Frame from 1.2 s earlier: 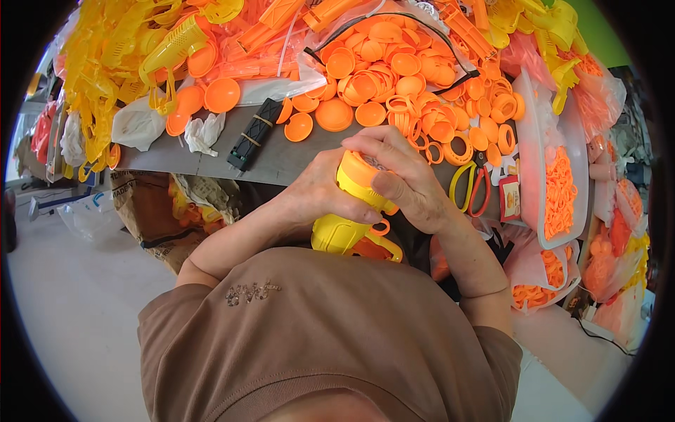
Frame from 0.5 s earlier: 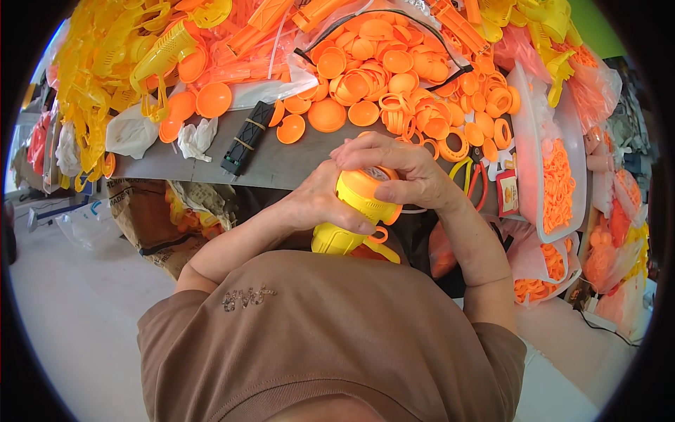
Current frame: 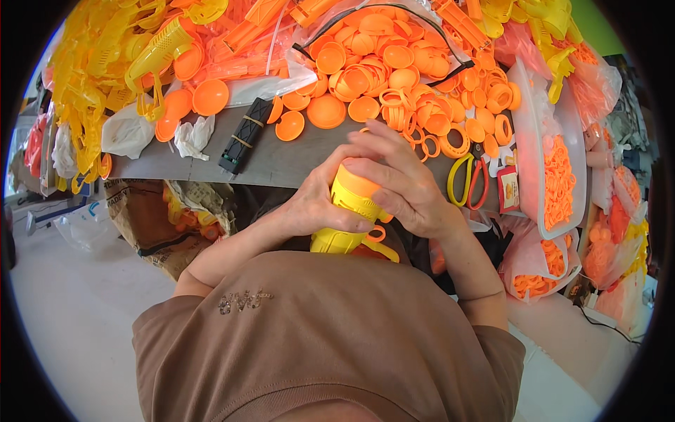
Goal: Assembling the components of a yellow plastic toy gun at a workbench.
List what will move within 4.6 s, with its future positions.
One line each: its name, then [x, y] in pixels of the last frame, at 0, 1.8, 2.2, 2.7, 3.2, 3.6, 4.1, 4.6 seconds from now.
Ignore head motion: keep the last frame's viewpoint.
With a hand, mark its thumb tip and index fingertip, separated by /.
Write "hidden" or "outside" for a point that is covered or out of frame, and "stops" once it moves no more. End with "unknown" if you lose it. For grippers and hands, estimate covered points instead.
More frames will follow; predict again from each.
yellow plastic toy gun: [348, 211] [341, 171] [318, 172] [321, 181] stops
left hand: [367, 224]/[376, 160] [325, 204]/[327, 149] [283, 166]/[285, 141] [225, 98]/[225, 85] [235, 77]/[237, 64] [234, 77]/[237, 65] [229, 84]/[230, 74] [226, 82]/[229, 60]
right hand: [370, 203]/[350, 169] [401, 175]/[391, 134] [374, 173]/[371, 136] [380, 178]/[366, 151] [374, 182]/[365, 153] [371, 180]/[363, 151] stops

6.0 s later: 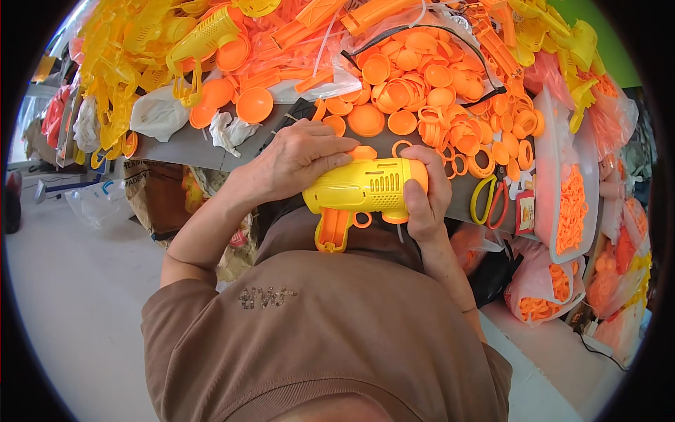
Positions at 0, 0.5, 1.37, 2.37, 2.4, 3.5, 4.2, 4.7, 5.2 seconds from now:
yellow plastic toy gun: [361, 187] [356, 192] [370, 185] [380, 222] [380, 223] [395, 168] [373, 161] [381, 133] [367, 162]
long orange top rail piece: [356, 154] [350, 165] [361, 152] [375, 197] [375, 197] [405, 140] [385, 133] [400, 104] [376, 132]
orange dome end cap: [254, 104] [254, 104] [254, 104] [254, 104] [254, 104] [253, 101] [252, 95] [291, 91] [284, 144]
left hand: [347, 161]/[359, 141] [352, 208]/[351, 154] [353, 218]/[351, 137] [363, 245]/[362, 191] [362, 245]/[362, 191] [265, 118]/[255, 95] [248, 85]/[242, 78] [272, 87]/[266, 82] [312, 162]/[323, 101]
right hand: [409, 184]/[405, 153] [402, 187]/[397, 160] [431, 190]/[425, 156] [404, 253]/[386, 186] [404, 253]/[386, 186] [449, 175]/[439, 152] [417, 168]/[418, 148] [430, 163]/[442, 131] [408, 202]/[441, 150]

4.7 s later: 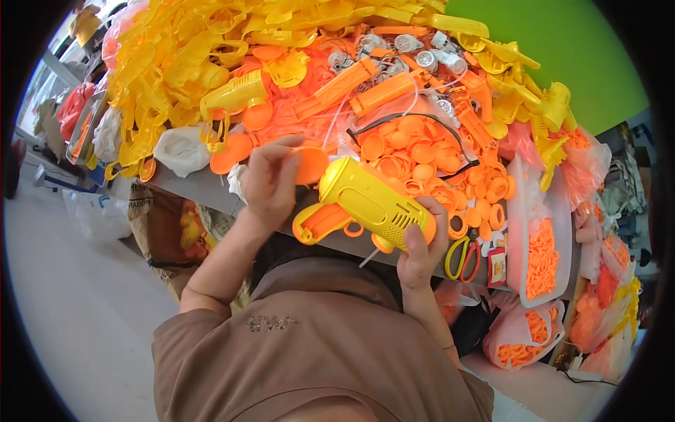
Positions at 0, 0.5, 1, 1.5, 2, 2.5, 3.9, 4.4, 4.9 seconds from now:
yellow plastic toy gun: [371, 203] [360, 225] [342, 283] [345, 264] [366, 217] [365, 252] [383, 220] [380, 219] [369, 215]
long orange top rail piece: [388, 180] [368, 203] [348, 272] [353, 245] [373, 192] [366, 232] [383, 201] [379, 199] hidden
orange dome end cap: [309, 165] [309, 206] [296, 271] [298, 251] [321, 209] [326, 240] hidden hidden hidden
orange oval side plate: hidden hidden hidden hidden hidden hidden hidden [458, 209] [419, 228]
left hand: [291, 157]/[288, 152] [322, 221]/[331, 175] [330, 209]/[367, 244] [333, 186]/[374, 218] [353, 202]/[362, 190] [345, 269]/[354, 223] [359, 232]/[362, 200] [353, 228]/[354, 192] [356, 230]/[355, 195]
right hand: [407, 227]/[419, 202] [389, 256]/[416, 218] [371, 309]/[386, 274] [399, 290]/[397, 254] [413, 205]/[408, 196] [388, 263]/[401, 244] [463, 186]/[468, 187] [452, 218]/[451, 200] [383, 233]/[375, 218]

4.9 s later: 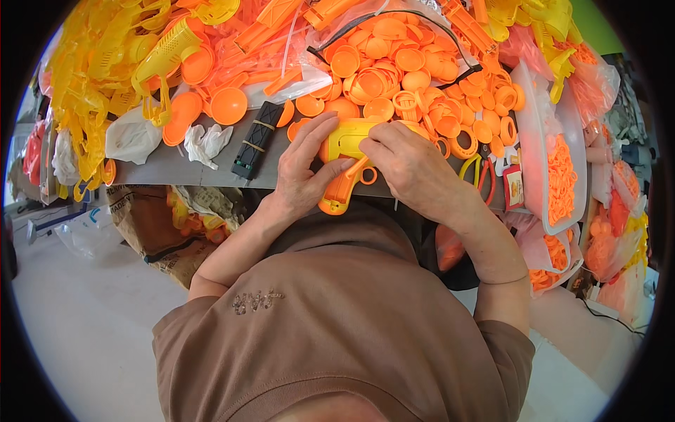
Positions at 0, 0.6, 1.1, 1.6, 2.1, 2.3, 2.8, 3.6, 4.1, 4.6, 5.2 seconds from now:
yellow plastic toy gun: [359, 142] [369, 143] [356, 145] [362, 135] [381, 146] stops
orange oval side plate: [426, 150] [358, 191] [354, 144] stops
Bubble logo sticker: hidden hidden hidden hidden hidden hidden hidden hidden [514, 144] [408, 121] [394, 99]
white sticker backing strip: hidden hidden hidden hidden hidden hidden hidden hidden [514, 144] [407, 114] [365, 111]
left hand: [347, 163]/[337, 121] [346, 193]/[347, 174] [335, 149]/[333, 123] [325, 140]/[322, 122] [306, 137]/[304, 113] [320, 148]/[316, 124] [306, 145]/[300, 125] [318, 151]/[318, 135] [325, 146]/[325, 128] [419, 121]/[420, 127] [373, 121]/[370, 121]
right hand: [381, 162]/[367, 144] [371, 198]/[368, 179] [374, 158]/[364, 137] [363, 159]/[359, 140] [565, 157]/[567, 155] [559, 142]/[559, 142] [515, 178]/[515, 175] [490, 154]/[497, 159] [515, 147]/[516, 146] [420, 129]/[428, 106] [398, 121]/[400, 120]

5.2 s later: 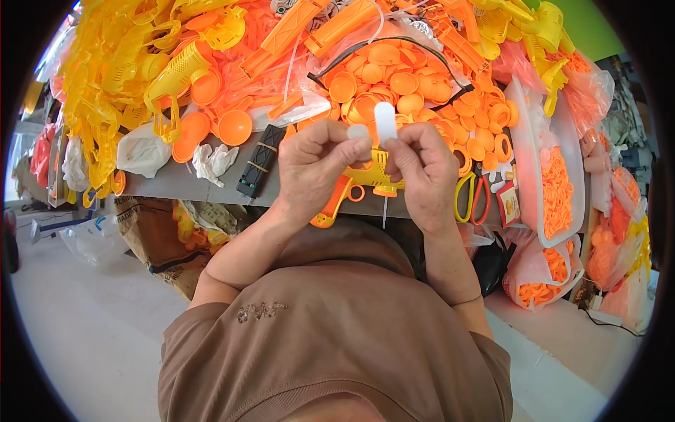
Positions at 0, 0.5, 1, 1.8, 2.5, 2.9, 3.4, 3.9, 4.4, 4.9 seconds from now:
yellow plastic toy gun: [369, 171] [369, 171] [369, 171] [369, 171] [369, 171] [369, 171] [358, 165] stops
Bubble logo sticker: [385, 123] [388, 152] [379, 158] [383, 159] [363, 200] [406, 156] [366, 162] [353, 161] stops
white sticker backing strip: [358, 135] [335, 175] [334, 188] [341, 205] [320, 217] [307, 178] hidden hidden hidden hidden
left hand: [365, 145]/[363, 144] [339, 148]/[353, 145] [351, 156]/[360, 164] [361, 177]/[363, 173] [343, 188]/[346, 197] [317, 171]/[321, 143] [326, 195]/[316, 189] [327, 202]/[316, 196] stops
right hand: [390, 144]/[391, 143] [406, 163]/[401, 160] [393, 164]/[391, 163] [387, 160]/[382, 153] [370, 219]/[380, 206] [414, 171]/[422, 158] [385, 171]/[388, 151] [366, 171]/[368, 146] [374, 179]/[375, 157] [377, 186]/[370, 162]

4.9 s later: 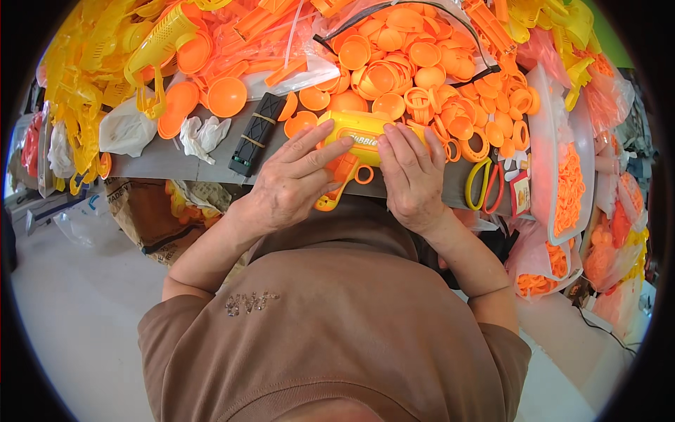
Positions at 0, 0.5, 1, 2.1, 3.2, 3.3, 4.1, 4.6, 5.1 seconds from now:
yellow plastic toy gun: [364, 140] [371, 133] [402, 153] [380, 137] [380, 137] [380, 137] [380, 137] [376, 133] [383, 135]
white sticker backing strip: hidden hidden hidden [331, 152] [350, 172] [350, 172] hidden hidden hidden
left hand: [332, 187]/[322, 178] [341, 180]/[334, 175] [316, 176]/[323, 173] [312, 129]/[332, 146] [348, 176]/[348, 168] [347, 176]/[347, 169] [339, 160]/[340, 154] [329, 157]/[324, 154] [344, 161]/[338, 155]
right hand: [387, 165]/[382, 140] [402, 155]/[432, 121] [305, 166]/[298, 129] [420, 174]/[436, 155] [371, 186]/[384, 178] [370, 187]/[383, 180] [554, 148]/[554, 148] [557, 145]/[559, 146] [560, 147]/[561, 144]

